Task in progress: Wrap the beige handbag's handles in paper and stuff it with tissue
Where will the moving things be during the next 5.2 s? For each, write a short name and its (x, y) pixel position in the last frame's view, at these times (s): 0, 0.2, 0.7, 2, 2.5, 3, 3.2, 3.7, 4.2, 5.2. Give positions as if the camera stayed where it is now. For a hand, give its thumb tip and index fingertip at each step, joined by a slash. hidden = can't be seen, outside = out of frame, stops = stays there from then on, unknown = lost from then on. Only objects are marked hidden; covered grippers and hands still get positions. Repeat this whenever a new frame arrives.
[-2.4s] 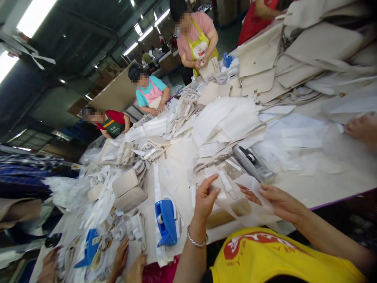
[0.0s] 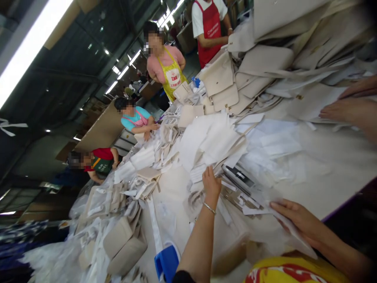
beige handbag with straps: (225, 234) (222, 228) (218, 231) (216, 229) (212, 234) (210, 241) (212, 240) (214, 240) (211, 245) (217, 239)
translucent wrapping sleeve: (283, 218) (292, 233) (284, 223) outside outside outside outside outside outside outside
left hand: (220, 180)/(213, 169) (211, 175)/(212, 170) (184, 172)/(186, 170) (208, 264)/(214, 252) (210, 273)/(207, 258) (228, 271)/(232, 265) (230, 268)/(232, 261) (240, 267)/(239, 262) (228, 243)/(227, 237) (258, 252)/(268, 256)
right hand: (271, 208)/(269, 207) (281, 222)/(276, 220) (276, 216)/(271, 217) outside outside outside outside outside outside outside

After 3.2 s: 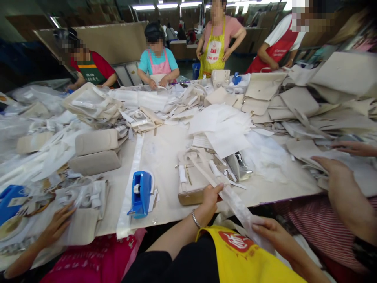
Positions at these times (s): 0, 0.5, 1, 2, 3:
translucent wrapping sleeve: (240, 212) (233, 206) (242, 198) (259, 209) (277, 202)
left hand: (224, 185)/(221, 185) (229, 188)/(226, 188) (233, 171)/(229, 171) (250, 182)/(254, 186) (241, 162)/(244, 162)
right hand: (254, 229)/(245, 223) (241, 214)/(233, 212) (252, 216)/(245, 215) (264, 213)/(258, 213) (276, 209)/(271, 202)

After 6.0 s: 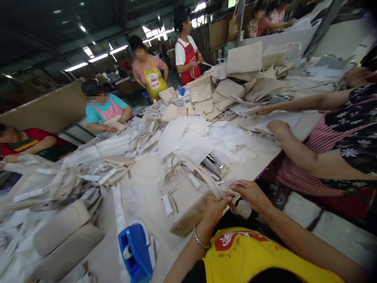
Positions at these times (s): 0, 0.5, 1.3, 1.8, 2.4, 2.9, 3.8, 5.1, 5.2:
translucent wrapping sleeve: (239, 200) (239, 196) (241, 198) (238, 198) (231, 198) (228, 199) (231, 200) (231, 192) (231, 193)
right hand: (232, 187)/(231, 188) (237, 193)/(239, 198) (238, 198)/(240, 201) (235, 199)/(235, 202) (228, 201)/(226, 201) (225, 200)/(228, 202) (227, 192)/(229, 195) (230, 193)/(227, 195) (231, 194)/(228, 196)

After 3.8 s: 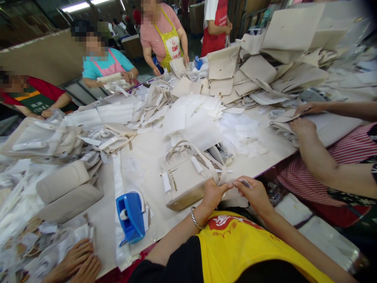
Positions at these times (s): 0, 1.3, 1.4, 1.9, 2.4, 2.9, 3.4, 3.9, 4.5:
beige handbag with straps: (185, 178) (186, 178) (186, 178) (186, 179) (186, 180) (187, 179) (188, 179) (190, 179) (193, 178)
translucent wrapping sleeve: (237, 191) (239, 184) (239, 184) (238, 189) (242, 190) (241, 193) (242, 195) (249, 202) (262, 206)
left hand: (233, 186)/(229, 181) (231, 189)/(232, 186) (231, 189)/(231, 187) (231, 192)/(232, 191) (227, 185)/(225, 183) (231, 194)/(233, 195) (237, 188)/(236, 191) (234, 177)/(236, 177) (246, 178)/(246, 175)
right hand: (235, 182)/(235, 186) (238, 185)/(233, 186) (238, 186)/(234, 187) (235, 190)/(236, 194) (235, 189)/(237, 189) (236, 195)/(237, 196) (240, 192)/(241, 196) (248, 196)/(248, 200) (256, 203)/(256, 206)

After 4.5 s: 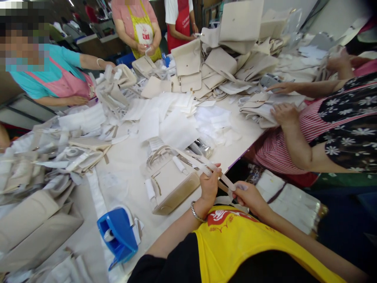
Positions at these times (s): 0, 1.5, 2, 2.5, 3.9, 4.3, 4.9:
beige handbag with straps: (171, 181) (170, 180) (172, 181) (171, 180) (164, 183) (160, 185) (157, 185)
translucent wrapping sleeve: (237, 191) (230, 185) (231, 184) (231, 184) (211, 185) (198, 183) (188, 184)
left hand: (219, 169)/(219, 166) (216, 170)/(218, 177) (221, 171)/(224, 176) (226, 175)/(225, 178) (194, 168)/(197, 171) (174, 169)/(180, 172) (169, 169)/(172, 173)
right hand: (232, 190)/(232, 192) (232, 185)/(233, 187) (231, 175)/(232, 177) (231, 174)/(231, 176) (211, 177)/(213, 180) (189, 170)/(191, 173) (174, 164)/(174, 167)

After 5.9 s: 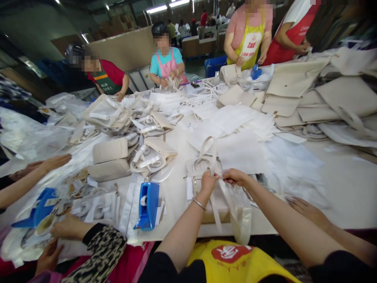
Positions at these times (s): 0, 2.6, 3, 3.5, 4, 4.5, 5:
beige handbag with straps: (212, 195) hidden (224, 192) (231, 188) (238, 184) (228, 197) (226, 197)
translucent wrapping sleeve: (239, 206) hidden (250, 195) (266, 199) (265, 197) (270, 216) (267, 216)

